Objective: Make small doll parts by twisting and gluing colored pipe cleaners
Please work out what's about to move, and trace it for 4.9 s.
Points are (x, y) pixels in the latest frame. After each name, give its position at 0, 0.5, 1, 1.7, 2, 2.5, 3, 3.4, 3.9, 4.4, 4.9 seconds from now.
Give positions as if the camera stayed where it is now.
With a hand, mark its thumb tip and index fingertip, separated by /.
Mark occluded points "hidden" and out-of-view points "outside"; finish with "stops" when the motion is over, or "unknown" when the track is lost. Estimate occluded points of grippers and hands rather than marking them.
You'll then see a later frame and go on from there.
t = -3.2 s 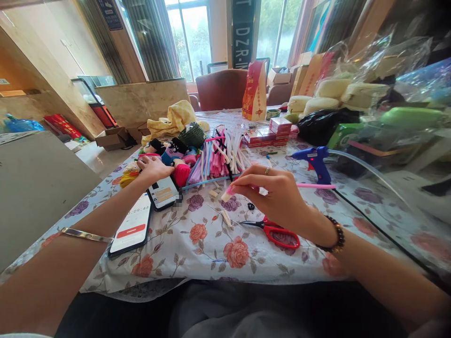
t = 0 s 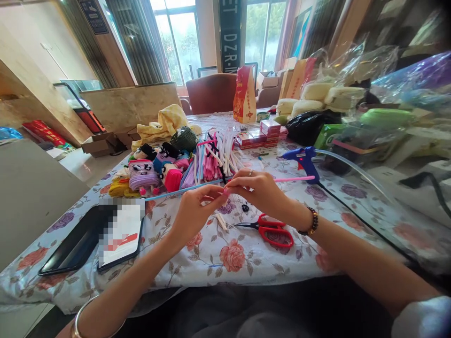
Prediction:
pink pipe cleaner: (278, 180) (277, 182) (277, 192) (277, 194) (282, 200) (275, 175) (276, 177) (282, 198) (285, 193) (286, 183) (285, 179)
left hand: (232, 198)/(229, 195) (227, 193)/(228, 189) (223, 192)/(224, 189) (221, 200)/(222, 196) (222, 201)/(226, 194) (227, 194)/(228, 187) (226, 196)/(223, 192) (226, 196)/(219, 193) (227, 196)/(222, 194) (226, 192)/(224, 188) (228, 197)/(228, 188)

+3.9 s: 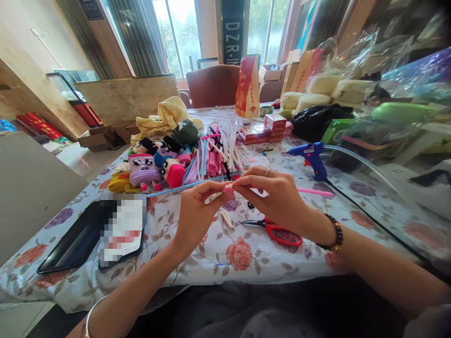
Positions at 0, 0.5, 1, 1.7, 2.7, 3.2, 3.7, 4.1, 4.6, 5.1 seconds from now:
pink pipe cleaner: (300, 190) (301, 178) (300, 175) (293, 178) (291, 181) (293, 176) (290, 177) (290, 179) (260, 182) (268, 188)
left hand: (235, 192)/(230, 190) (234, 188)/(232, 183) (236, 193)/(236, 184) (230, 194)/(232, 190) (228, 192)/(232, 194) (235, 192)/(233, 186) (231, 192)/(229, 186) (230, 190)/(227, 185) (224, 186)/(223, 181) (231, 190)/(229, 186)
right hand: (236, 186)/(232, 189) (237, 183)/(238, 185) (241, 183)/(239, 188) (240, 190)/(236, 196) (236, 190)/(235, 193) (238, 186)/(235, 189) (239, 190)/(234, 194) (236, 190)/(234, 191) (280, 168)/(298, 179) unknown

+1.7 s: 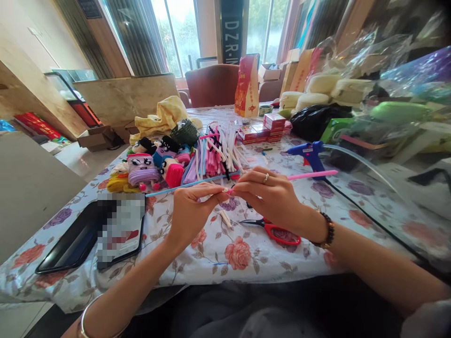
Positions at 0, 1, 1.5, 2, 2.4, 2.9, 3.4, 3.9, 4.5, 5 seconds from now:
pink pipe cleaner: (291, 177) (289, 180) (291, 175) (288, 176) (288, 179) (258, 181) (266, 187) (267, 188) (256, 185) (229, 179)
blue hot glue gun: (310, 154) (310, 154) (310, 154) (310, 154) (310, 154) (310, 154) (311, 152) (312, 151) (292, 149) (264, 170)
left hand: (228, 194)/(230, 190) (227, 192)/(231, 194) (233, 192)/(232, 185) (230, 191)/(228, 185) (228, 190)/(226, 185) (223, 186)/(222, 181) (229, 190)/(228, 185) (231, 191)/(229, 186) (228, 190)/(227, 186) (222, 186)/(222, 184)
right hand: (238, 190)/(235, 196) (234, 189)/(233, 193) (236, 186)/(234, 189) (238, 190)/(233, 194) (234, 190)/(232, 191) (278, 168)/(297, 178) unknown

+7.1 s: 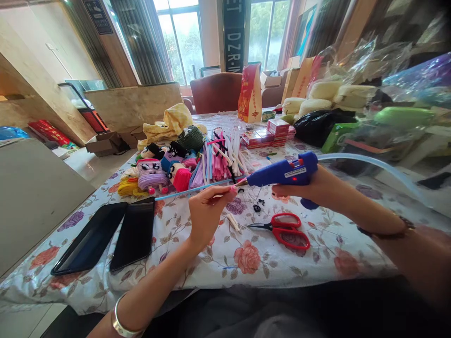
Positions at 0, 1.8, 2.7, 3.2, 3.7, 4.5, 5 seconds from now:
right hand: (273, 191)/(273, 185) (277, 190)/(278, 182) (275, 191)/(283, 187) stops

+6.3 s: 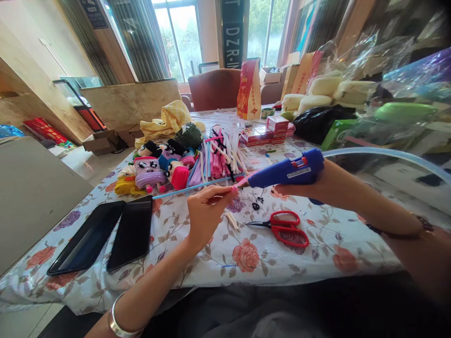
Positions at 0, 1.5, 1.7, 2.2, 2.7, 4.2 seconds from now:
pink pipe cleaner: (240, 183) (241, 182) (240, 185) (241, 184) (241, 185) (248, 175)
blue hot glue gun: (292, 170) (290, 170) (290, 170) (293, 168) (290, 170) (330, 143)
right hand: (275, 190)/(281, 184) (275, 189)/(279, 181) (275, 189)/(282, 184) (277, 190)/(281, 183) (275, 189)/(279, 182) (312, 153)/(327, 158)

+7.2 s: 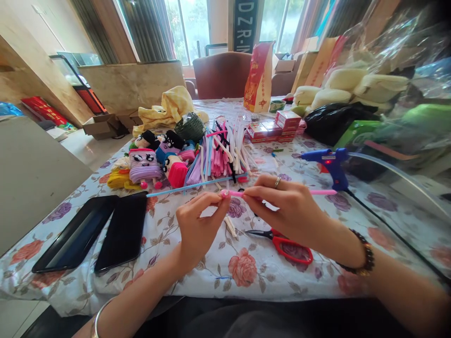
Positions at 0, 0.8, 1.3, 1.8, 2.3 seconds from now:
pink pipe cleaner: (243, 194) (306, 202) (296, 171) (294, 175) (296, 186)
left hand: (229, 199)/(226, 207) (230, 203)/(230, 203) (234, 194)/(236, 194) (234, 198)/(232, 196) (229, 200)/(231, 198)
right hand: (247, 199)/(243, 202) (244, 206)/(239, 207) (258, 185)/(243, 192) (256, 191)/(243, 195) (247, 198)/(239, 198)

